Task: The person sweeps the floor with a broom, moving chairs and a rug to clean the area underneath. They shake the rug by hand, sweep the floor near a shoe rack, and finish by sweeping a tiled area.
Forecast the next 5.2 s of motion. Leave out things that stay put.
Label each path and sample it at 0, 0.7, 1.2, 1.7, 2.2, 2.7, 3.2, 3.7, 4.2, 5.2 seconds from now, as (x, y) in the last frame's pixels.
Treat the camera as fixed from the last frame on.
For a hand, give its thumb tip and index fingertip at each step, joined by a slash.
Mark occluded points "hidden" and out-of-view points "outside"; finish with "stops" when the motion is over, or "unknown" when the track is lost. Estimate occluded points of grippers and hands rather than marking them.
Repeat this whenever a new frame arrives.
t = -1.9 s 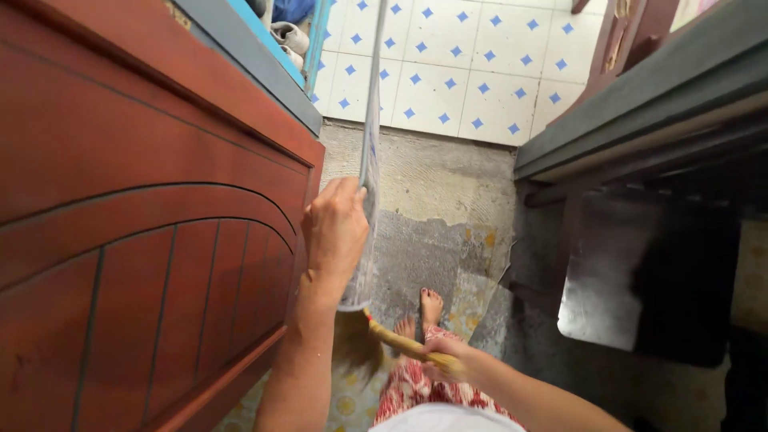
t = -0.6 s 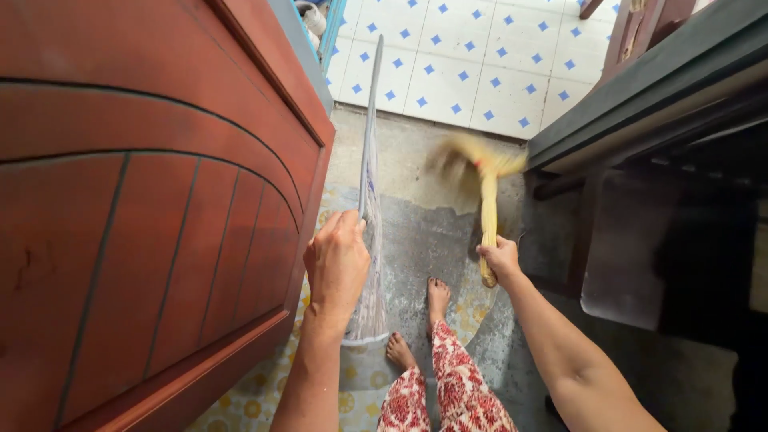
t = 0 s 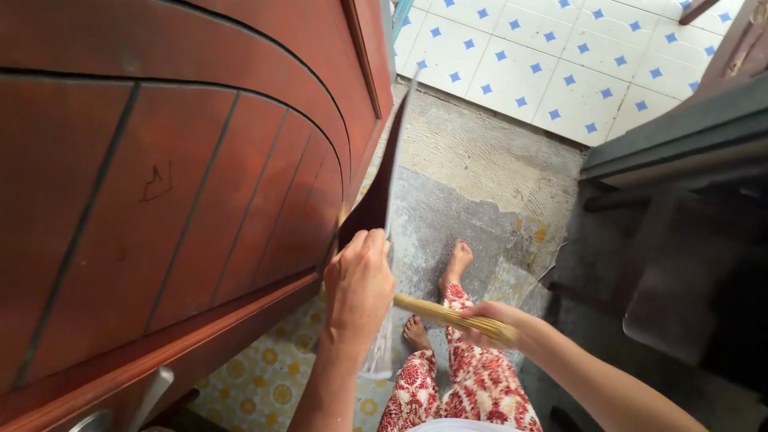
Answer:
yellow straw broom: (406, 302) (475, 54) (518, 77) (485, 174) (533, 69) (463, 145) (456, 171) (501, 170) (462, 321) (559, 239)
gray rug with blue speckles: (384, 222) (397, 118) (455, 28) (467, 13) (449, 17) (440, 21) (429, 51) (436, 82) (454, 134) (565, 139)
left hand: (386, 239)/(380, 247) (393, 132)/(389, 139) (431, 55)/(427, 60) (453, 35)/(451, 35) (438, 34)/(434, 37) (424, 34)/(420, 35) (417, 67)/(410, 73) (416, 112)/(411, 115) (421, 150)/(420, 146) (534, 175)/(529, 173)
right hand: (461, 311)/(456, 323) (484, 118)/(480, 123) (510, 119)/(511, 125) (535, 218)/(533, 225) (508, 143)/(513, 136) (497, 217)/(494, 220) (466, 209)/(469, 213) (491, 271)/(506, 249) (492, 338)/(492, 340) (587, 276)/(585, 278)

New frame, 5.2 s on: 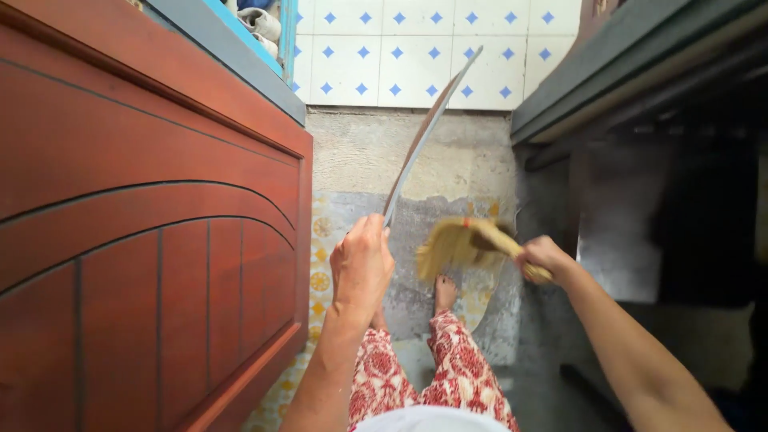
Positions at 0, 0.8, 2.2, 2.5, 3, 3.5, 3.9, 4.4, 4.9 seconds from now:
yellow straw broom: (482, 232) (397, 119) (489, 166) (504, 103) (389, 118) (415, 116) (418, 116) (384, 127) (399, 114)
gray rug with blue speckles: (402, 186) (417, 220) (407, 213) (406, 222) (401, 220) (399, 211) stops
left hand: (385, 230)/(381, 228) (430, 224)/(426, 226) (438, 238)/(423, 204) (429, 242)/(412, 208) (404, 232)/(388, 198) (387, 223)/(378, 189) (383, 216)/(374, 183) (383, 212)/(374, 181) (389, 219)/(379, 185)
right hand: (516, 260)/(516, 261) (435, 151)/(431, 145) (532, 217)/(527, 205) (502, 172)/(502, 161) (420, 156)/(420, 150) (441, 195)/(441, 174) (424, 151)/(427, 151) (431, 181)/(430, 170) (425, 189)/(428, 168)

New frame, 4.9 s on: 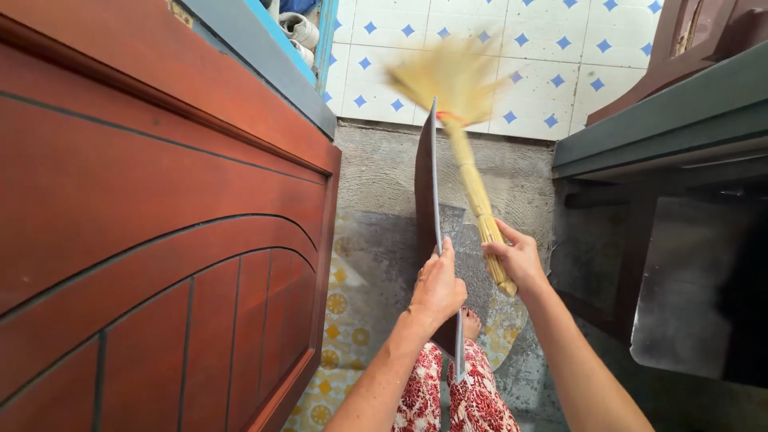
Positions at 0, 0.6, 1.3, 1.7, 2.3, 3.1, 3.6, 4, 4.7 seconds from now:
yellow straw broom: (463, 154) (580, 127) (489, 151) (431, 168) (500, 26) (564, 13) (554, 35) (548, 52) (569, 56)
gray rug with blue speckles: (433, 234) (486, 246) (461, 242) (428, 225) stops
left hand: (452, 279)/(440, 236) (532, 307)/(519, 256) (399, 269)/(405, 249) (422, 237)/(419, 205) (491, 158)/(481, 122) (503, 171)/(501, 165) (485, 161)/(476, 147) (495, 154)/(477, 139) (536, 160)/(540, 146)
right hand: (487, 242)/(490, 215) (564, 211)/(572, 191) (497, 230)/(503, 206) (464, 265)/(467, 232) (519, 103)/(512, 91) (572, 91)/(578, 75) (553, 114)/(564, 105) (552, 114)/(563, 104) (565, 119)/(576, 109)

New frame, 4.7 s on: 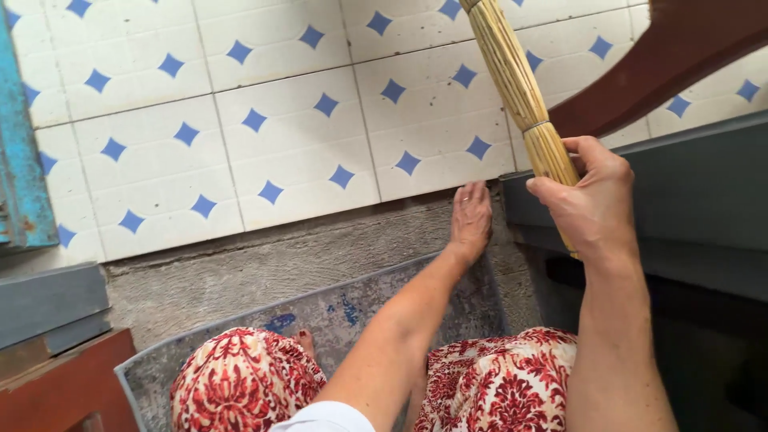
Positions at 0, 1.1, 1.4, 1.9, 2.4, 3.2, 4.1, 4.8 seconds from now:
yellow straw broom: (486, 22) (484, 31) (493, 35) (486, 27) (484, 29) (470, 24) outside (353, 316)
left hand: (486, 214)/(483, 189) (441, 191)/(446, 191) (431, 139)/(429, 133) (437, 219)/(456, 199) (430, 205)/(436, 201) (425, 219)/(440, 210) (334, 159)/(343, 70) outside
right hand: (531, 179)/(548, 147) (527, 185)/(542, 154) (523, 176)/(537, 149) (522, 175)/(535, 148) (520, 178)/(532, 149) (508, 177)/(519, 149) (418, 317)/(447, 297) outside

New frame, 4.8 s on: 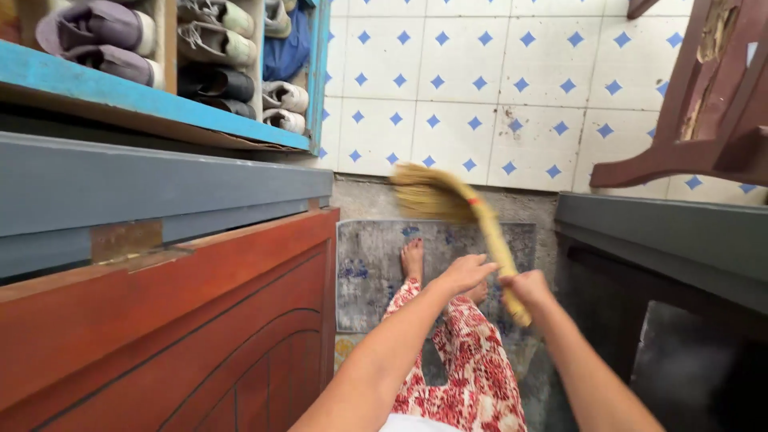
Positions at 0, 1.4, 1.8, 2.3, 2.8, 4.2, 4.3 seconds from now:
yellow straw broom: (482, 214) (362, 117) (266, 148) (377, 127) (399, 223) (403, 121) (403, 121)
thin loose straw strand: hidden (319, 180) (319, 180) (319, 180) hidden (367, 192) (377, 193)
left hand: (492, 265)/(485, 263) (373, 173)/(378, 174) (328, 180)/(343, 177) (383, 182)/(388, 177) (421, 243)/(424, 249) (397, 188)/(400, 182) (401, 186)/(403, 184)
right hand: (500, 280)/(503, 287) (398, 194)/(406, 156) (339, 166)/(331, 155) (395, 200)/(400, 187) (448, 281)/(451, 284) (413, 210)/(417, 203) (414, 220)/(418, 213)

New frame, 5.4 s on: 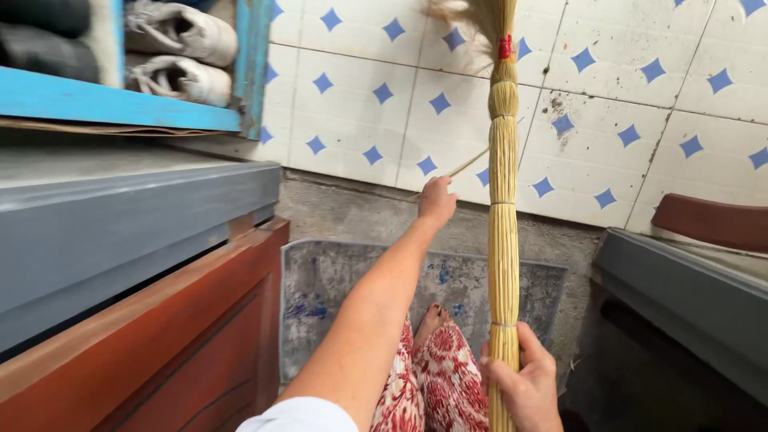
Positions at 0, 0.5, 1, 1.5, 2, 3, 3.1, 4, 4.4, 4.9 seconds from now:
yellow straw broom: (504, 126) (476, 119) (416, 195) (183, 136) (395, 213) outside outside outside outside hidden
thin loose straw strand: (460, 169) (464, 159) (434, 196) (376, 267) (399, 306) hidden hidden hidden hidden hidden
left hand: (455, 195)/(449, 184) (443, 177)/(444, 172) (418, 225)/(422, 224) (395, 248)/(385, 232) (407, 280)/(402, 246) (688, 391)/(732, 396) (696, 399)/(747, 406) outside outside/(745, 1) outside
right hand: (485, 361)/(491, 341) (480, 341)/(491, 315) (641, 398)/(604, 337) (271, 175)/(295, 187) outside unknown

